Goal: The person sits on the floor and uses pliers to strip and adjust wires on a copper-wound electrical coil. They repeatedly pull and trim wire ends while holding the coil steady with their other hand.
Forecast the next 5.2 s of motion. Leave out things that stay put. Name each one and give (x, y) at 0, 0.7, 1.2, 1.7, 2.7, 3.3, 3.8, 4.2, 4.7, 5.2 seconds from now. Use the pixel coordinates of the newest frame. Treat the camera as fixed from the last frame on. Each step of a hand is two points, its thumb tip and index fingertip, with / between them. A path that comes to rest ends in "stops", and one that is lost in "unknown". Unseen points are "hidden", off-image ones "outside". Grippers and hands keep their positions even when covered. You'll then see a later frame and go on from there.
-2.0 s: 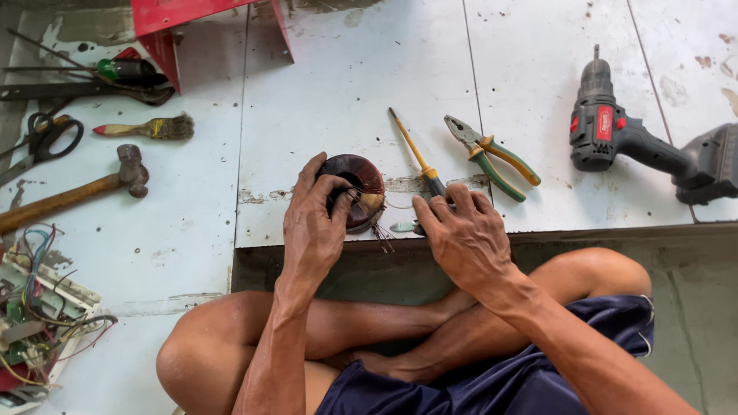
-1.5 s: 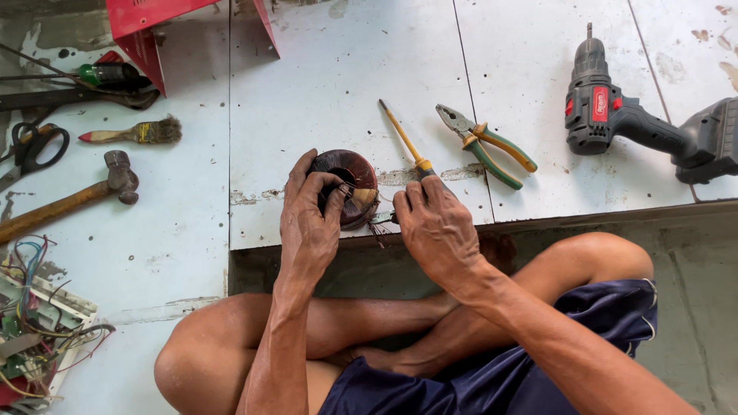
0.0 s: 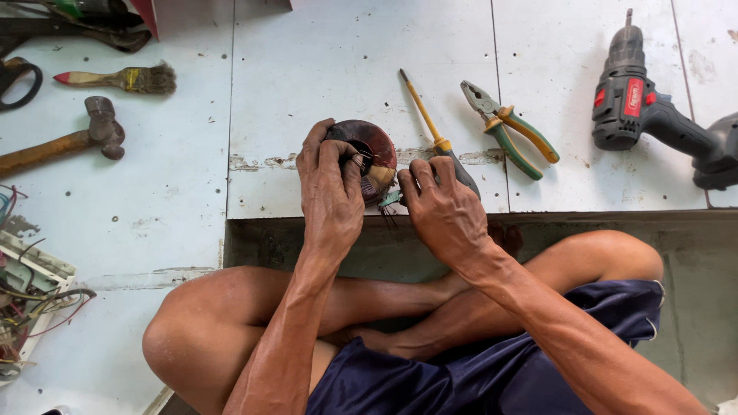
small dark-handled knife: (400, 197) (395, 200) (401, 203) (402, 203) (406, 220) (396, 215) (379, 172) (427, 215) (390, 217) (388, 227)
left hand: (351, 156)/(353, 156) (344, 153)/(350, 154) (344, 152)/(349, 154) (344, 153)/(349, 155) (352, 156)/(353, 158) (349, 182)/(368, 162) (358, 162)/(357, 161) (362, 153)/(357, 152) stops
right hand: (421, 187)/(408, 177) (414, 186)/(414, 191) (408, 187)/(420, 191) (406, 185)/(419, 190) (422, 218)/(419, 217) (371, 205)/(384, 207) (369, 172)/(372, 169) (425, 216)/(416, 202) (384, 207)/(383, 203) (383, 215)/(382, 209)

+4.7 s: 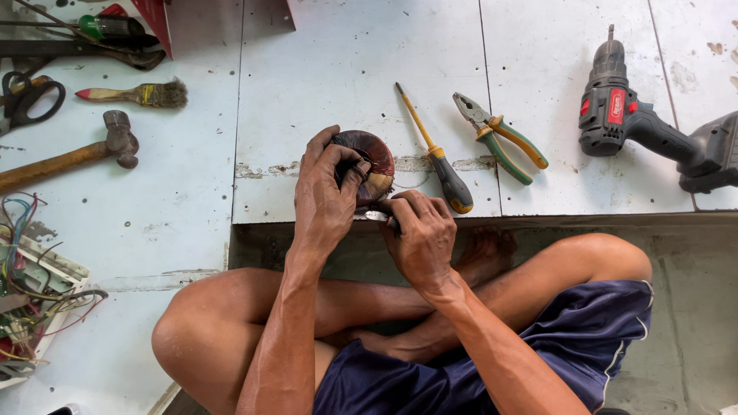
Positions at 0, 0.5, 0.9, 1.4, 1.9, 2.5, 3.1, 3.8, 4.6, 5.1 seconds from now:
small dark-handled knife: (389, 219) (387, 229) (389, 257) (429, 228) (431, 194) (408, 195) (404, 199) (404, 191) (401, 194) (402, 197)
left hand: (362, 159)/(360, 163) (360, 156)/(355, 162) (356, 153)/(354, 159) (359, 151)/(353, 158) (355, 139)/(352, 146) stops
right hand: (382, 211)/(381, 206) (381, 217)/(380, 212) (387, 244)/(388, 235) (418, 232)/(420, 210) (433, 197)/(436, 192) (434, 187)/(414, 174) (430, 194)/(411, 175) (429, 178)/(407, 170) (421, 178)/(413, 185) (403, 181)/(422, 183)

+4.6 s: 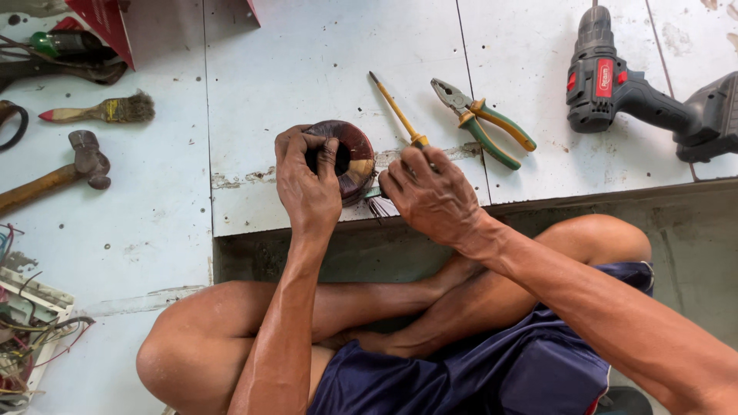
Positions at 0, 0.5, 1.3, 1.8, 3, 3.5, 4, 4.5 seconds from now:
small dark-handled knife: (382, 191) (385, 194) (388, 188) (395, 219) (352, 145) (387, 192) (379, 204) (373, 205)
left hand: (326, 137)/(323, 148) (323, 138)/(322, 148) (328, 141)/(328, 150) (329, 141)/(327, 152) (332, 148)/(339, 148) (335, 144)/(337, 151) stops
right hand: (400, 173)/(394, 181) (384, 177)/(404, 177) (403, 175)/(412, 179) (407, 209)/(414, 210) (348, 159)/(352, 146) (377, 196)/(377, 186) (370, 203)/(372, 191) (366, 194)/(372, 190)

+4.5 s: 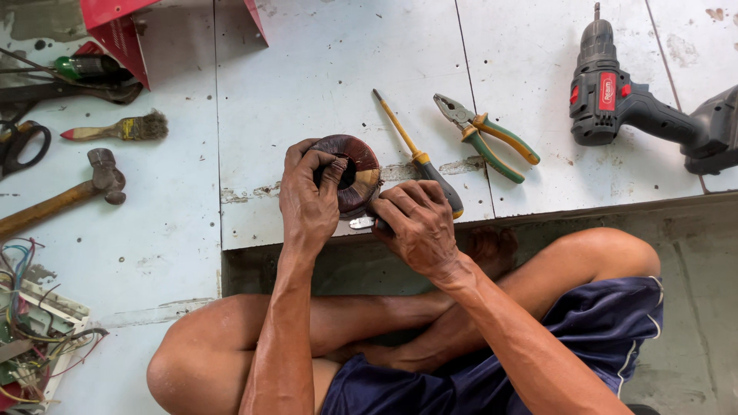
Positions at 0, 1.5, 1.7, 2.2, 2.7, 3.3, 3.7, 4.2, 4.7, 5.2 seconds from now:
small dark-handled knife: (375, 222) (363, 211) (361, 237) (382, 247) (389, 207) (390, 204) (390, 204) (388, 200) (382, 204) (383, 207)
right hand: (368, 211)/(374, 207) (358, 206)/(361, 204) (355, 232)/(364, 226) (382, 241)/(384, 238) (408, 203)/(397, 194) (410, 203)/(393, 189) (414, 205)/(396, 188) (412, 203)/(397, 200) (395, 185)/(390, 190) (393, 185)/(401, 193)

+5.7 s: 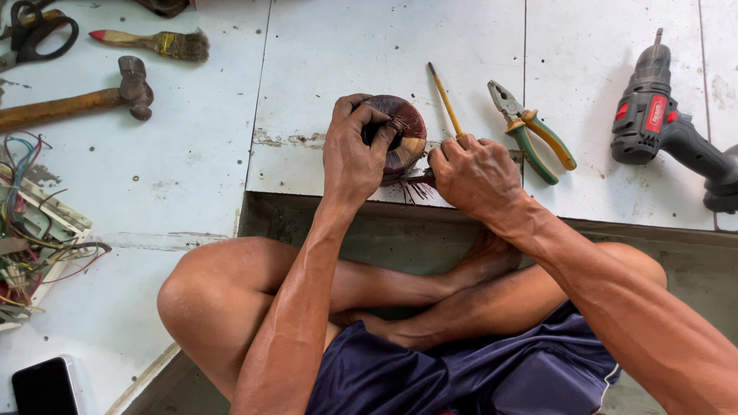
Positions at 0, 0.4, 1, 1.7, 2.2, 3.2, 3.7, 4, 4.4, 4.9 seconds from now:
small dark-handled knife: (426, 178) (427, 176) (428, 172) (430, 180) (429, 197) (400, 124) (414, 189) (414, 191) (409, 187) (419, 223)
right hand: (442, 158)/(446, 164) (441, 165)/(448, 170) (443, 161)/(449, 163) (444, 177)/(450, 185) (440, 205)/(441, 194) (398, 126)/(400, 127) (403, 186)/(412, 176) (417, 182)/(417, 178) (406, 178)/(416, 173) (419, 204)/(421, 206)

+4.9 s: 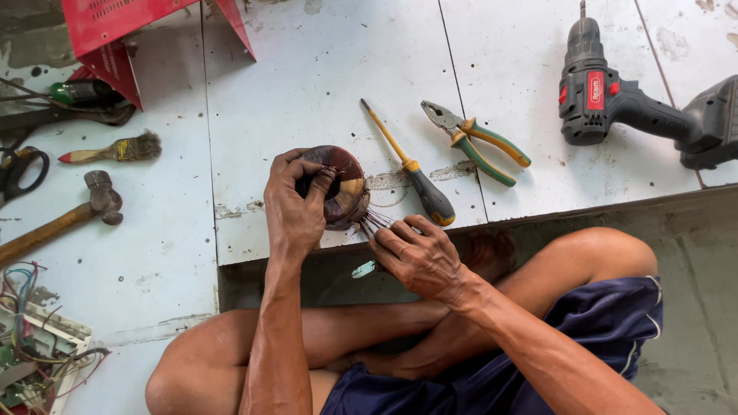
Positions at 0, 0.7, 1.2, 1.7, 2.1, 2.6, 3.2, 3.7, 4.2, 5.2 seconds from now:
small dark-handled knife: (375, 265) (409, 223) (385, 216) (379, 216) (377, 213) (374, 211) (370, 222) (377, 219) (384, 212) (366, 217)
right hand: (369, 248)/(375, 247) (407, 226)/(412, 210) (407, 213)/(390, 201) (402, 209)/(383, 199) (404, 208)/(381, 203) (387, 199)/(376, 200) (386, 207)/(385, 209) (387, 205)/(398, 210) (392, 210)/(405, 207) (347, 222)/(363, 221)

